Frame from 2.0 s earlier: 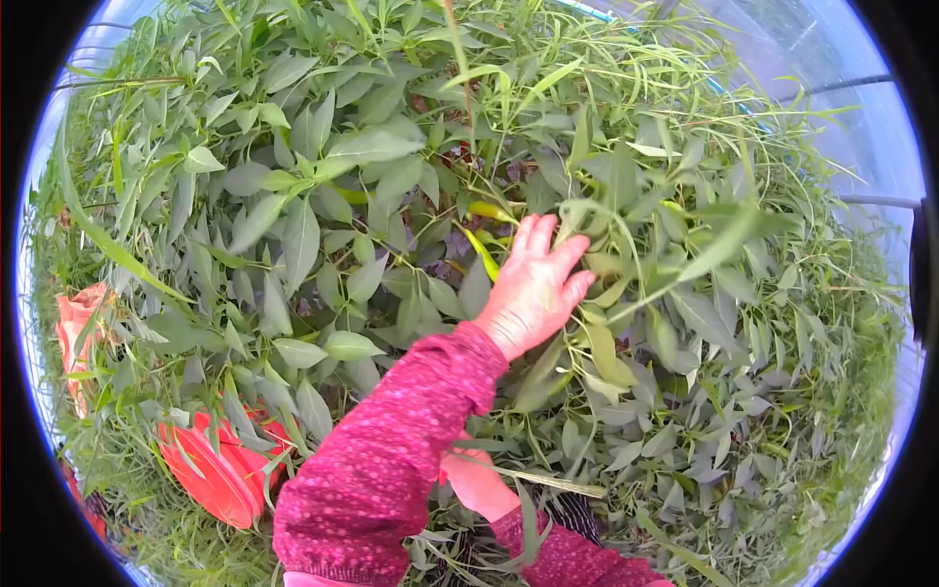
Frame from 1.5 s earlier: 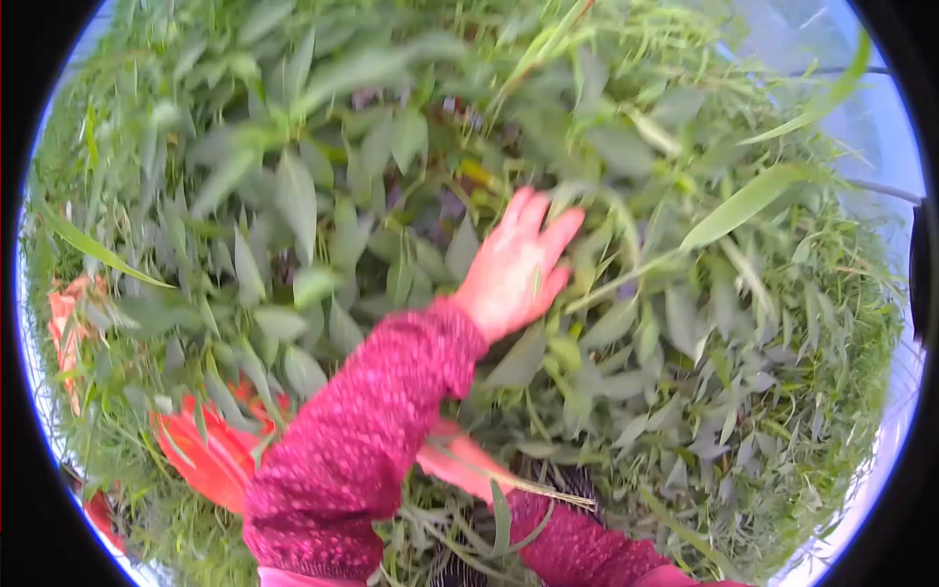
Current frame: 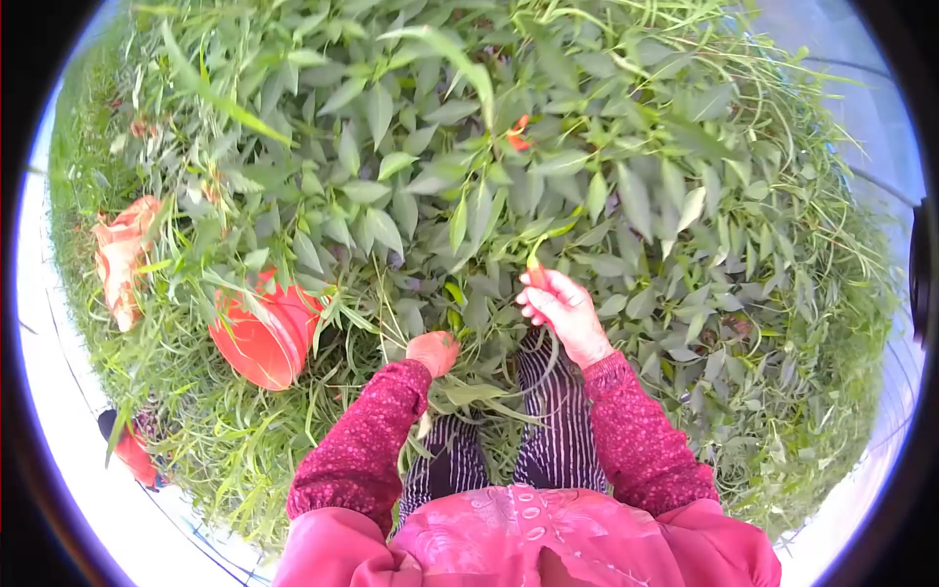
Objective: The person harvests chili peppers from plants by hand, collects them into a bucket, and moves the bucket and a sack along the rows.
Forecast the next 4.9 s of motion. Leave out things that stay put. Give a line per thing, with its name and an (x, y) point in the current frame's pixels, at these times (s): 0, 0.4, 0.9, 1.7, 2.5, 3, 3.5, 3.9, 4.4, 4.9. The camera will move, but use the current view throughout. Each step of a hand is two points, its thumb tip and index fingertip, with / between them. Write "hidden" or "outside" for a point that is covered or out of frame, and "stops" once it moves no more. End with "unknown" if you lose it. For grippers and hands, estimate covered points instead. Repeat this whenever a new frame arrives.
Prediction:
straight red chili pepper: (540, 289) (642, 217) (562, 128) (560, 153) (547, 170) (610, 92) (592, 63) (599, 108) (545, 26) (465, 86)
curved red chili pepper: hidden hidden hidden hidden hidden (542, 30) outside (633, 100) (550, 33) hidden
left hand: (456, 343)/(449, 348) (474, 332)/(467, 327) (595, 37)/(600, 56) (462, 84)/(466, 73) (532, 29)/(529, 32) (514, 29)/(513, 23) outside outside (465, 118)/(469, 97) (466, 15)/(472, 17)
right hand: (534, 291)/(525, 279) (630, 231)/(626, 210) (565, 137)/(572, 131) (556, 163)/(563, 157) (539, 173)/(546, 163) (617, 87)/(610, 75) (602, 40)/(589, 40) (614, 89)/(608, 86) (537, 40)/(545, 14) (469, 98)/(475, 81)

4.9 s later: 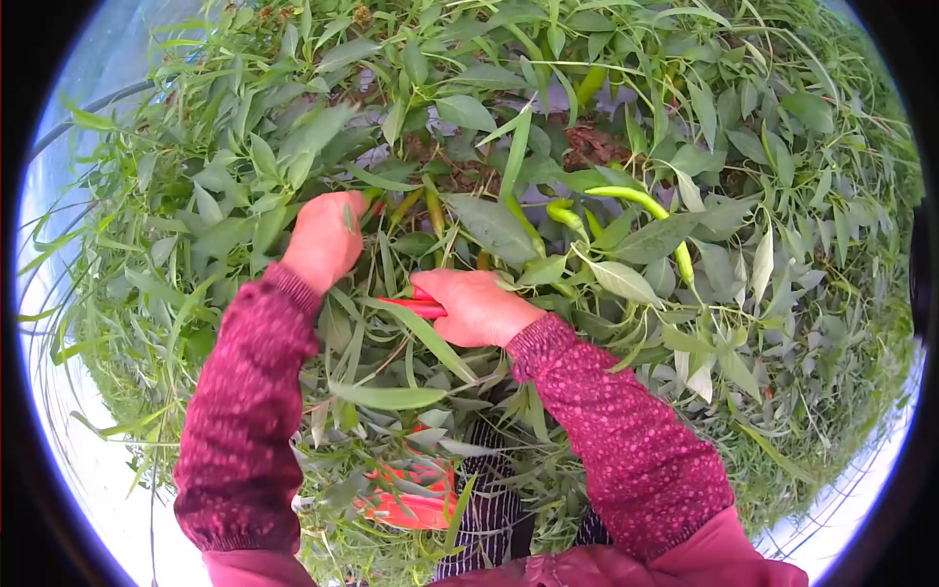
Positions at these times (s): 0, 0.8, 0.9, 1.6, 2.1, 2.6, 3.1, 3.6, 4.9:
straight red chili pepper: (417, 308) (424, 314) (424, 314) (422, 313) (510, 259) (533, 265) (529, 270) (527, 271) (496, 258)
curved red chili pepper: hidden hidden hidden hidden (521, 221) (549, 240) (539, 265) (539, 268) (519, 244)
orange-red chili pepper: hidden hidden hidden hidden (446, 263) (526, 284) (524, 291) (520, 294) (477, 293)
left hand: (348, 217)/(355, 209) (371, 225)/(356, 211) (364, 219)/(357, 208) (335, 230)/(329, 224) (424, 328)/(413, 324) (416, 155)/(420, 154) (415, 166)/(407, 171) (405, 165)/(400, 159) (475, 351)/(464, 344)
right hand: (432, 323)/(422, 287) (453, 323)/(428, 283) (451, 322)/(427, 283) (445, 322)/(424, 276) (506, 251)/(492, 214) (520, 265)/(511, 232) (512, 278)/(502, 243) (515, 282)/(503, 249) (476, 273)/(482, 233)

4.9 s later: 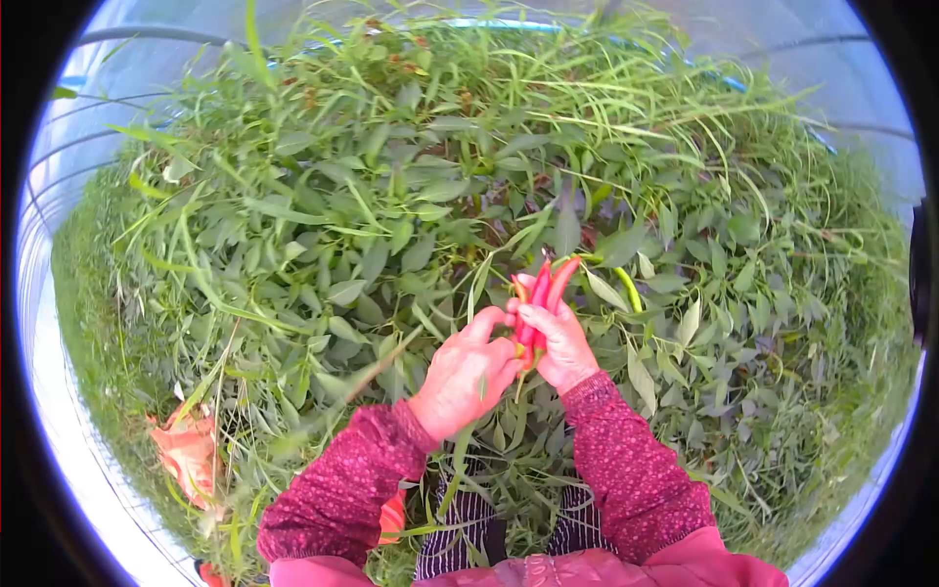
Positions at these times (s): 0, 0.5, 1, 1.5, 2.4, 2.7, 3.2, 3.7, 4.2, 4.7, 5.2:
orange-red plastic bucket: (390, 515) (390, 515) (390, 515) (390, 515) (390, 515) (390, 515) (390, 515) (390, 515) (390, 515) (328, 494) (357, 460)
straight red chili pepper: (537, 298) (521, 349) (344, 297) (325, 384) (314, 477) (368, 471) (377, 466) (287, 479) (262, 544) hidden hidden
curved red chili pepper: (558, 289) (537, 332) (348, 271) hidden hidden hidden hidden hidden hidden hidden hidden
orange-red chili pepper: (524, 320) (518, 364) hidden hidden hidden hidden hidden hidden hidden hidden hidden
left hand: (519, 365)/(512, 358) (342, 315)/(323, 300) (400, 413)/(385, 380) (279, 451)/(283, 437) (433, 491)/(430, 474) (384, 513)/(354, 496) (373, 517)/(357, 506) (406, 533)/(390, 517) (318, 574)/(310, 558) (371, 584)/(367, 581) outside
right hand: (524, 305)/(523, 280) (509, 354)/(510, 333) (336, 323)/(333, 273) (391, 441)/(388, 435) (327, 470)/(302, 460) (380, 466)/(362, 460) (393, 472)/(369, 455) (297, 481)/(266, 467) (270, 555)/(262, 539) (298, 510)/(296, 496) (330, 499)/(327, 488)

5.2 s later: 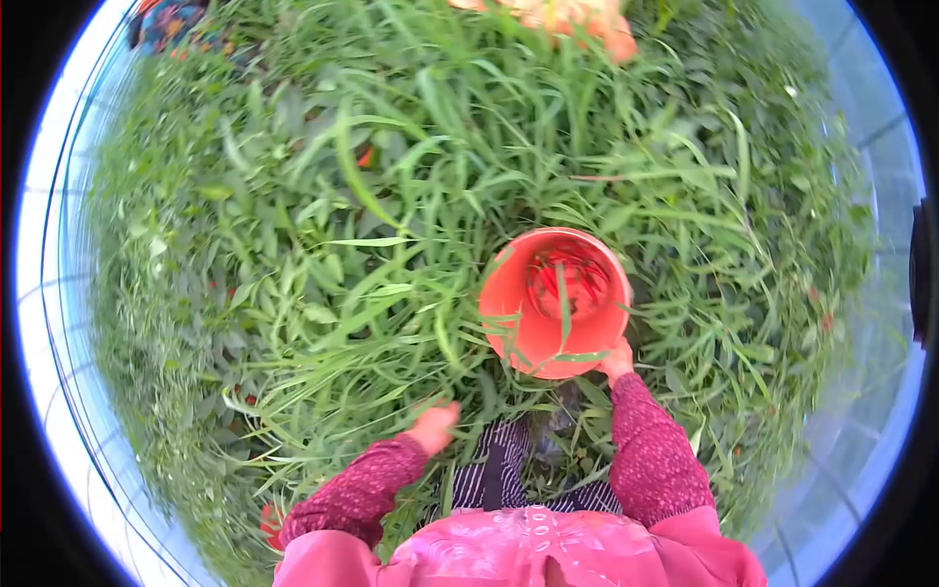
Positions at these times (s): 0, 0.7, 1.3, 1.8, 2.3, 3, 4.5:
orange-red plastic bucket: (556, 302) (583, 235) (587, 237) (602, 251) (596, 261) (596, 261) (585, 257)
left hand: (450, 422)/(452, 415) (442, 373)/(409, 335) (470, 435)/(455, 409) (509, 432)/(489, 412) (504, 408)/(496, 400) (429, 238)/(430, 238) (323, 307)/(321, 302)
right hand: (597, 342)/(604, 332) (656, 293)/(649, 290) (653, 265)/(649, 263) (667, 263)/(661, 259) (657, 275)/(655, 269) (659, 275)/(653, 265) (651, 275)/(648, 265)

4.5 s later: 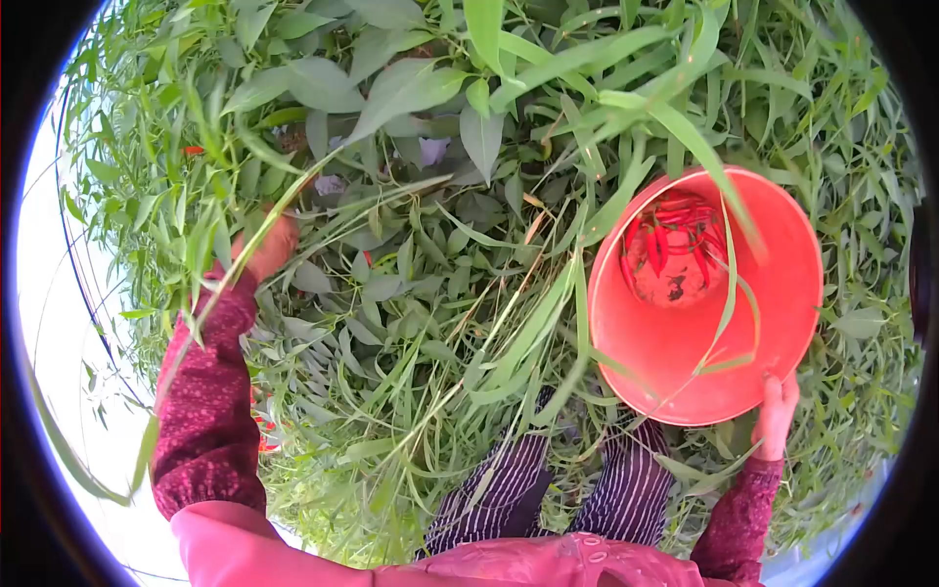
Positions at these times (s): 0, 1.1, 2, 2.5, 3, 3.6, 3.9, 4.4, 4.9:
pair of red chili peppers: hidden hidden hidden (382, 110) (382, 110) (390, 124) (343, 151) (366, 162) (386, 171)
left hand: (287, 235)/(288, 224) (420, 314)/(424, 270) (379, 146)/(378, 132) (364, 71)/(372, 61) (377, 61)/(372, 53) (373, 84)/(376, 79) (351, 106)/(357, 95) (390, 125)/(386, 103) (394, 114)/(396, 115)
right hand: (768, 374)/(770, 351) (482, 343)/(475, 315) (476, 354)/(479, 347) (484, 354)/(480, 329) (476, 356)/(474, 332) (480, 358)/(474, 332) (482, 359)/(475, 332) (477, 356)/(471, 330) (478, 341)/(467, 307)

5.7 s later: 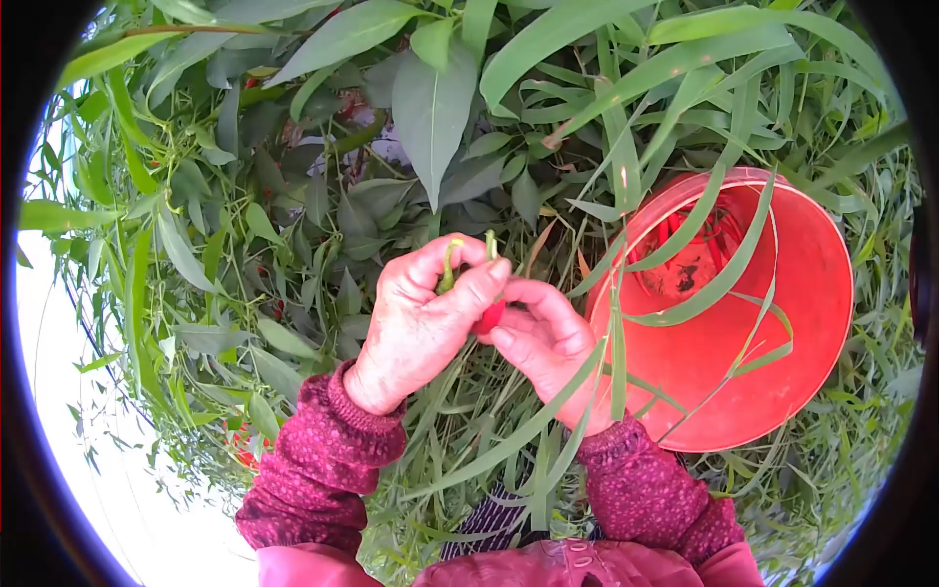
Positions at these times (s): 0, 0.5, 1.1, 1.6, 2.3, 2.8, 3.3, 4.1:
pair of red chili peppers: (489, 314) (502, 314) (473, 347) (520, 317) (519, 337) (519, 330) (516, 324) (550, 327)
left hand: (499, 271)/(495, 274) (507, 248)/(508, 242) (524, 232)/(527, 222) (443, 139)/(442, 135) (403, 100)/(397, 100) (391, 86)/(389, 85) (392, 95)/(389, 92) (469, 267)/(468, 246)
right hand: (498, 335)/(504, 291) (495, 326)/(497, 297) (499, 315)/(501, 258) (505, 306)/(507, 258) (501, 333)/(501, 294) (502, 322)/(500, 288) (498, 320)/(496, 288) (530, 315)/(538, 284)

